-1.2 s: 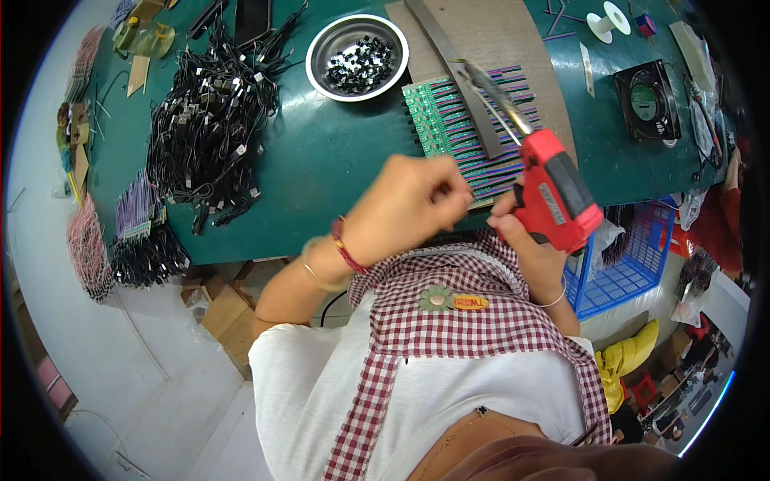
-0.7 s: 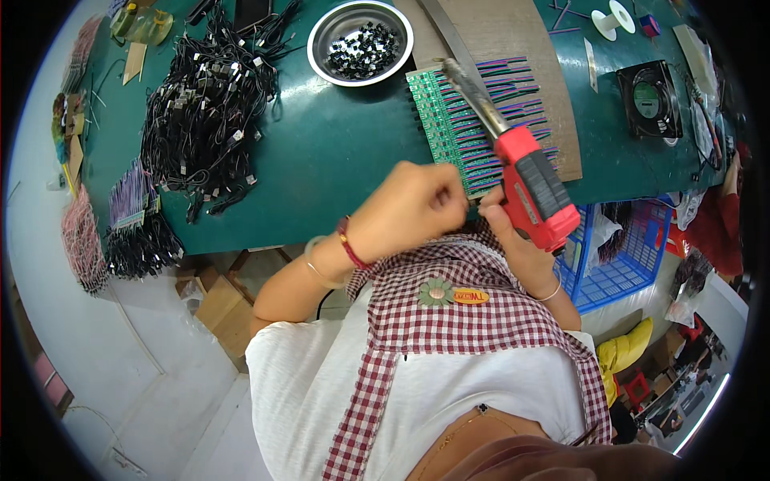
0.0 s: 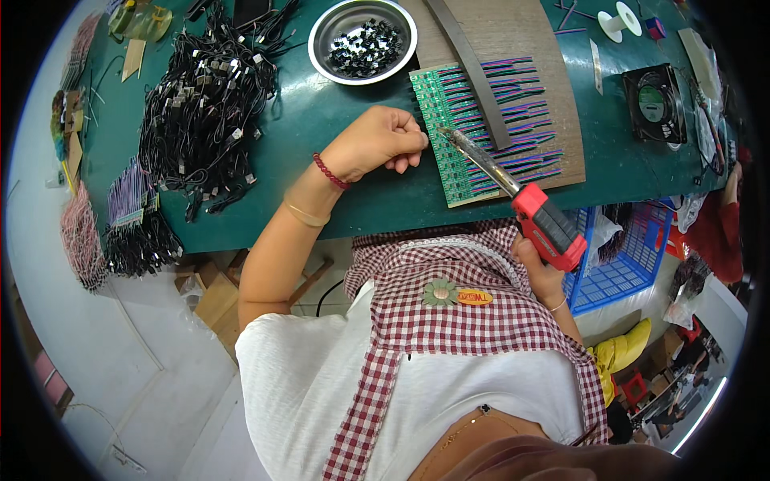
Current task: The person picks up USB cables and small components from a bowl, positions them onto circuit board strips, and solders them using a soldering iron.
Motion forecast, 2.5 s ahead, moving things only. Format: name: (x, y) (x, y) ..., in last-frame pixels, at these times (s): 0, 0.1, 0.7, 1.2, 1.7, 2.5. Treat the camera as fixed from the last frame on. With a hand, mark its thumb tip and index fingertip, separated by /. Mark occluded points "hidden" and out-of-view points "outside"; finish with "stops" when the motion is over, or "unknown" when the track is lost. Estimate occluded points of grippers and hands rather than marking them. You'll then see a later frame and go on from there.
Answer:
red soldering gun: (537, 214) (533, 214) (526, 218) (528, 214) (549, 217) (688, 193)
left hand: (427, 140)/(417, 148) (428, 140)/(417, 148) (427, 142)/(419, 149) (427, 142)/(422, 149) (427, 141)/(421, 148) (408, 140)/(402, 147)
right hand: (519, 242)/(520, 224) (515, 241)/(516, 235) (508, 244)/(510, 244) (513, 242)/(513, 239) (522, 247)/(521, 242) (678, 189)/(672, 189)

